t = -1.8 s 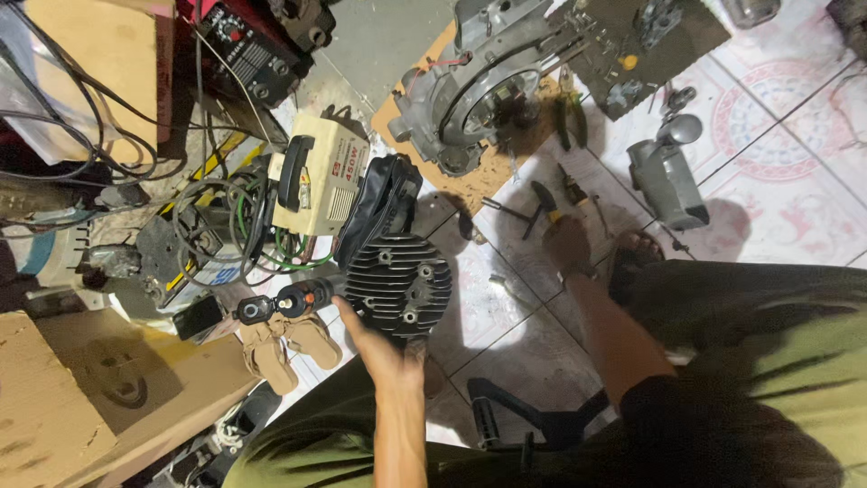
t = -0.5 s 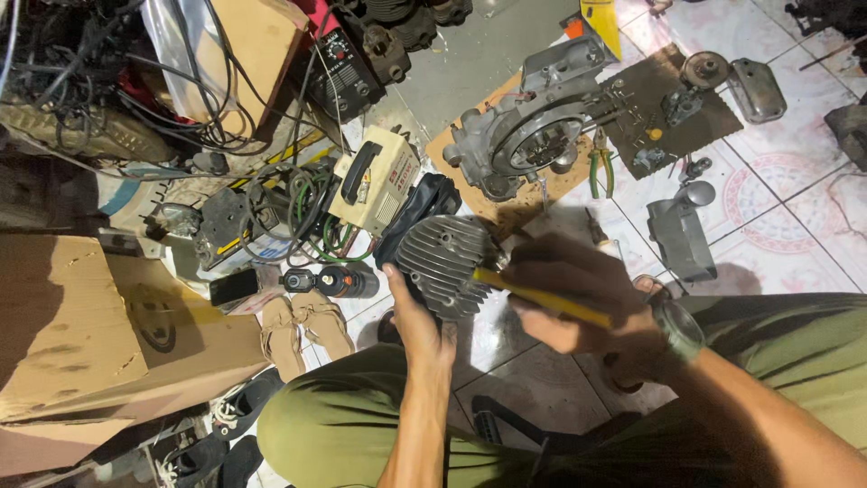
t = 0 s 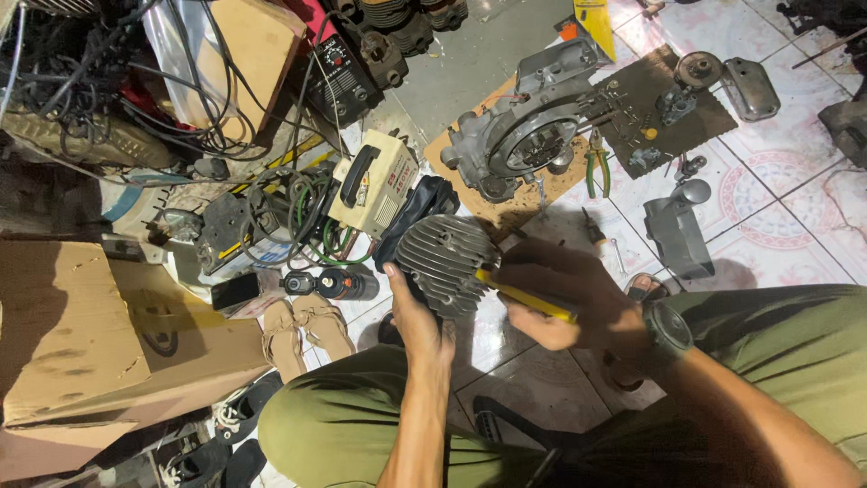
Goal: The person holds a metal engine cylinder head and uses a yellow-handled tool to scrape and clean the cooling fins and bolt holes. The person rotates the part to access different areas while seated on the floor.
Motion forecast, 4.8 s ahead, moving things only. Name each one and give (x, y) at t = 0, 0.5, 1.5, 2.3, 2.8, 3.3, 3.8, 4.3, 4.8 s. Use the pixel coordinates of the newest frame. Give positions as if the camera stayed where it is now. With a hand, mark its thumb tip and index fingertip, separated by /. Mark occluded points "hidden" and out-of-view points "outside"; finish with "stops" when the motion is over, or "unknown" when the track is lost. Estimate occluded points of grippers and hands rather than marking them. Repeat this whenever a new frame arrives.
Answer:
finned metal cylinder head: (446, 264) (442, 263) (436, 262) (434, 262) (431, 261) (428, 261) stops
yellow utility knife: (526, 296) (513, 302) (520, 304) (532, 309) (529, 325) (514, 324) (535, 287) (537, 287) (516, 293)
left hand: (383, 247)/(403, 260) (388, 266)/(406, 256) (376, 264)/(410, 255) (371, 267)/(406, 251) (372, 265)/(405, 250) (368, 270)/(397, 254) (358, 272)/(391, 259) (365, 286)/(389, 260) (365, 286)/(386, 259)
right hand: (504, 296)/(489, 289) (502, 308)/(489, 294) (517, 313)/(501, 289) (526, 312)/(509, 307) (519, 336)/(510, 320) (516, 332)/(509, 310) (526, 305)/(538, 278) (529, 284)/(539, 285) (513, 301)/(529, 296)

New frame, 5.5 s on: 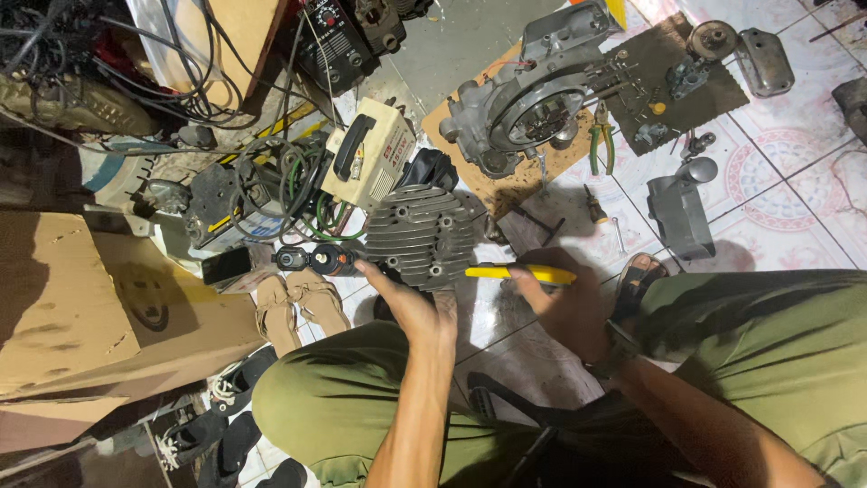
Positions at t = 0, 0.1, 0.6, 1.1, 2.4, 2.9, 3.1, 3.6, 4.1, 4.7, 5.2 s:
yellow utility knife: (520, 274) (521, 271) (525, 278) (543, 272) (518, 277) (531, 272) (541, 273) (545, 268) (532, 287) (542, 266) (541, 272)
left hand: (361, 264)/(384, 236) (360, 263)/(384, 233) (352, 259)/(382, 234) (354, 259)/(386, 235) (371, 257)/(401, 232) stops
right hand: (512, 277)/(525, 270) (516, 280)/(526, 274) (534, 301)/(534, 280) (527, 272)/(536, 262) (510, 296)/(525, 293) (522, 296)/(536, 286) (527, 292)/(541, 279) (522, 280)/(542, 266) (519, 295)/(532, 283) (532, 292)/(545, 279) (531, 295)/(543, 283)

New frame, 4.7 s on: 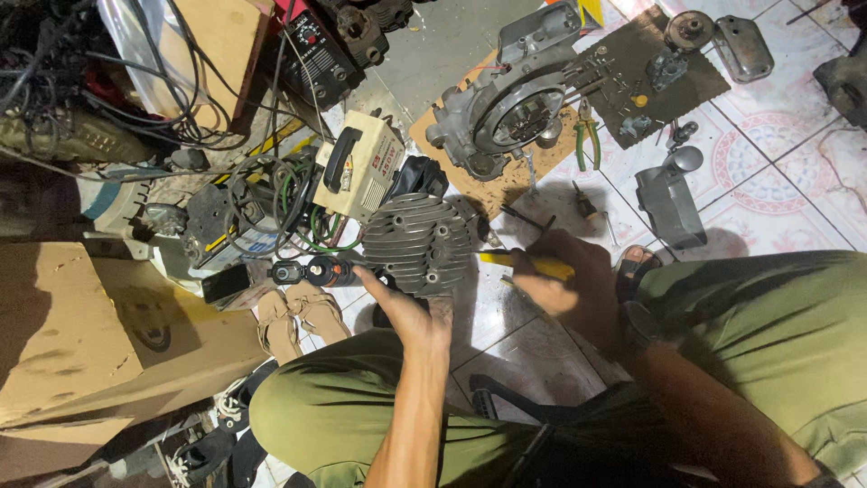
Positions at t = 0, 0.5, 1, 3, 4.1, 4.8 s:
yellow utility knife: (526, 264) (528, 270) (523, 270) (511, 282) (519, 264) (525, 281)
right hand: (518, 290)/(529, 277) (520, 294)/(531, 281) (518, 300)/(528, 286) (529, 277)/(574, 287) (592, 293)/(603, 285) (510, 275)/(526, 283)

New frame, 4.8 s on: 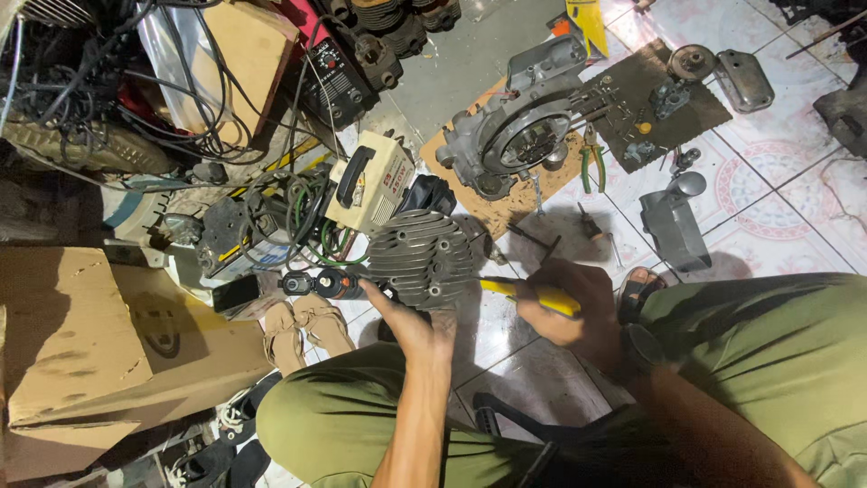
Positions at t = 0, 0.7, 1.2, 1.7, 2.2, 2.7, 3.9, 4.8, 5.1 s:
yellow utility knife: (530, 296) (517, 293) (511, 306) (506, 303) (506, 307) (516, 301) (514, 300) (530, 286) (532, 287)
right hand: (515, 290)/(530, 297) (500, 294)/(522, 292) (483, 318)/(501, 298) (482, 310)/(512, 303) (496, 314)/(513, 308) (503, 307)/(517, 308) (501, 305)/(512, 306) (511, 304)/(525, 287) (506, 297)/(521, 290)

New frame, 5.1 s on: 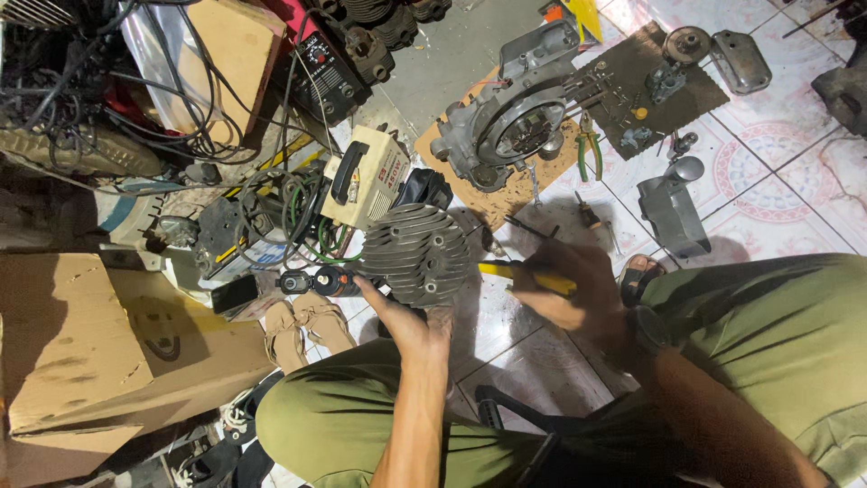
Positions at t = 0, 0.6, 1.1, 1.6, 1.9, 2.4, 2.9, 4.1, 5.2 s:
yellow utility knife: (527, 277) (519, 282) (520, 286) (523, 283) (530, 277) (525, 277) (530, 269) (508, 292) (505, 296)
left hand: (356, 282)/(398, 250) (361, 279)/(401, 248) (359, 281)/(398, 249) (357, 281)/(395, 248) (357, 280)/(394, 249) (359, 280)/(396, 250) (357, 279)/(392, 249) (369, 275)/(406, 252) (372, 271)/(405, 250)
right hand: (502, 288)/(517, 280) (504, 291)/(522, 288) (498, 288)/(522, 292) (510, 284)/(535, 298) (508, 277)/(520, 287) (515, 280)/(527, 284) (518, 284)/(534, 278) (495, 298)/(493, 281) (494, 300)/(491, 288)

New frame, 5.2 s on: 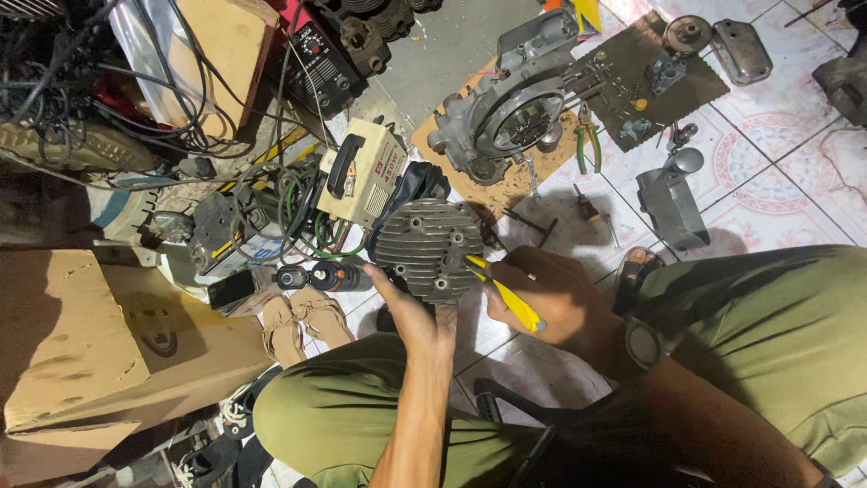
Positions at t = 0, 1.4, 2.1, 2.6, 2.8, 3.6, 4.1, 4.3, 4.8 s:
left hand: (369, 266)/(402, 245) (369, 255)/(402, 262) (376, 261)/(417, 247) (384, 262)/(432, 245) stops
right hand: (492, 295)/(490, 283) (482, 302)/(485, 283) (478, 306)/(481, 281) (485, 295)/(490, 281) (486, 295)/(491, 277) (477, 286)/(483, 265) (473, 292)/(478, 268) (474, 294)/(476, 271) (481, 300)/(471, 278)

